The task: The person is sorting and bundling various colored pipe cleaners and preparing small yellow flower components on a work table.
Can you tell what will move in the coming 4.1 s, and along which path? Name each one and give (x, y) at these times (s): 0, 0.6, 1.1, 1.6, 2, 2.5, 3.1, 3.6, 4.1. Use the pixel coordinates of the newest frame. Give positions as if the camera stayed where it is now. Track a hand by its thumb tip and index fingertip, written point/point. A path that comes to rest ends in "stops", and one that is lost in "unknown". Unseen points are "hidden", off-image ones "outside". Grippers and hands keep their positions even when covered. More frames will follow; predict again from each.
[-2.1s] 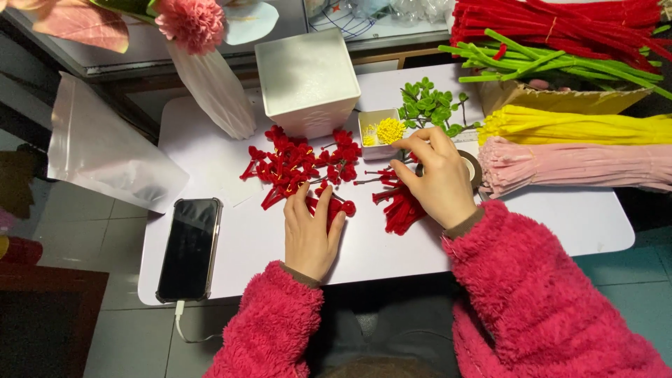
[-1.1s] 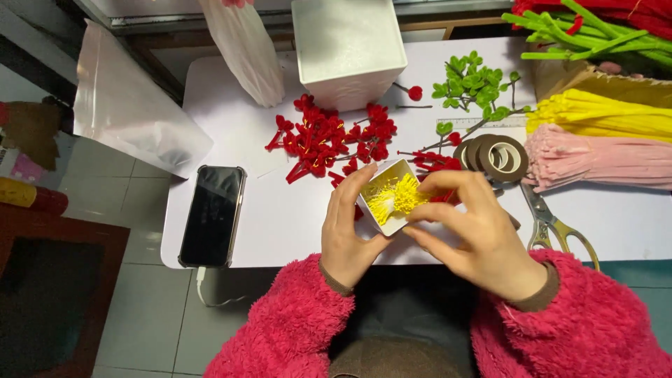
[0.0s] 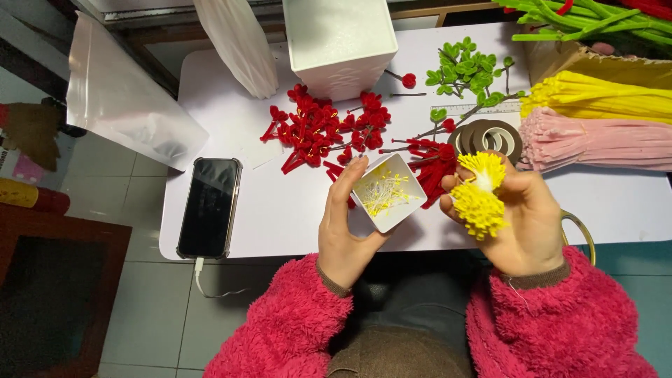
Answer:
small white square box: (388, 193) (405, 205) (398, 195) (406, 203) (411, 205) (432, 204) stops
bundle of yellow flower stamens: (481, 193) (414, 200) (435, 191) (461, 181) (486, 171) (468, 186) (425, 200) (410, 202) (423, 209)
thin white tie wire: (482, 185) hidden hidden hidden hidden (467, 185) (422, 203) (407, 203) (420, 211)
left hand: (396, 217)/(360, 166) (385, 220)/(400, 180) (398, 212)/(383, 167) (405, 218)/(396, 175) (413, 235)/(385, 179) (414, 226)/(387, 176) (427, 215)/(416, 198) (410, 210)/(418, 209) (420, 218)/(431, 218)
right hand: (501, 179)/(482, 161) (417, 210)/(407, 208) (412, 230)/(395, 197) (405, 215)/(410, 207) (455, 163)/(448, 150) (484, 163)/(465, 137) (435, 185)/(426, 153) (427, 204)/(432, 202) (434, 215)/(439, 211)

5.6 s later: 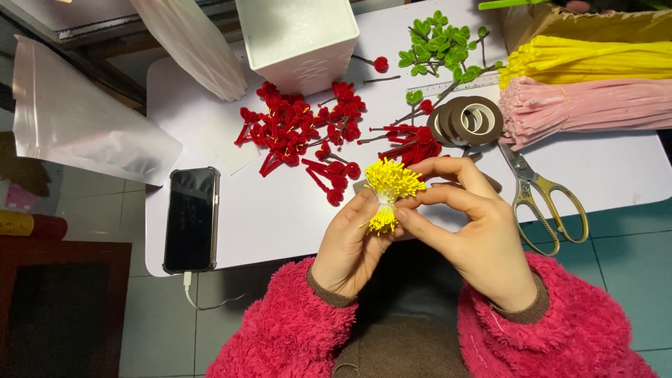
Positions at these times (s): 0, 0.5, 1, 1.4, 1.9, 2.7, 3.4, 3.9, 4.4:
bundle of yellow flower stamens: (387, 195) (400, 197) (395, 196) (378, 171) (366, 162) (410, 187) (389, 162) (374, 179) (378, 186)
thin white tie wire: (386, 201) (399, 204) (400, 201) (388, 178) (374, 169) (421, 177) (426, 174) (412, 159) (428, 135)
left hand: (378, 199)/(393, 189) (401, 218)/(395, 196) (398, 206)/(387, 188) (387, 185)/(369, 166) (375, 174)/(359, 156) (410, 198)/(408, 179) (393, 175)/(384, 156) (372, 187)/(370, 171) (363, 201)/(371, 177)
right hand: (402, 213)/(404, 209) (413, 210)/(421, 209) (401, 205)/(392, 206) (401, 175)/(400, 169) (393, 182)/(399, 173) (445, 166)/(441, 169) (443, 192)/(440, 194) (433, 166)/(430, 170) (469, 152)/(462, 157)

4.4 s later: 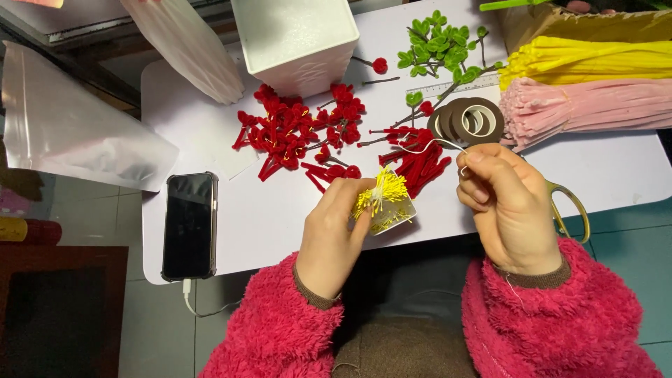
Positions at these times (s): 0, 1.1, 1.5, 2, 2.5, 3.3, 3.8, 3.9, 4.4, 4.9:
small white square box: (388, 211) (388, 211) (388, 211) (388, 211) (388, 211) (382, 202) (373, 204) (376, 205) (387, 213) (378, 208)
bundle of yellow flower stamens: (379, 193) (377, 201) (377, 201) (375, 204) (378, 201) (381, 202) (372, 204) (376, 205) (385, 214) (376, 208)
thin white tie wire: (430, 143) (414, 52) (406, 90) stops
left hand: (365, 209)/(372, 185) (365, 209)/(361, 178) (353, 210)/(351, 190) (360, 210)/(358, 200) (356, 211)/(355, 203) (399, 231)/(350, 174) (390, 228)/(333, 171) (389, 232)/(333, 171) (400, 236)/(352, 178) (395, 237)/(329, 172)
right hand: (472, 159)/(465, 164) (420, 42)/(423, 40) (377, 199)/(363, 161) (388, 209)/(384, 204) (384, 209)/(389, 197) (389, 214)/(392, 200) (399, 204)/(394, 190) (411, 189)/(407, 171) (378, 214)/(382, 210) (376, 212)/(379, 206)

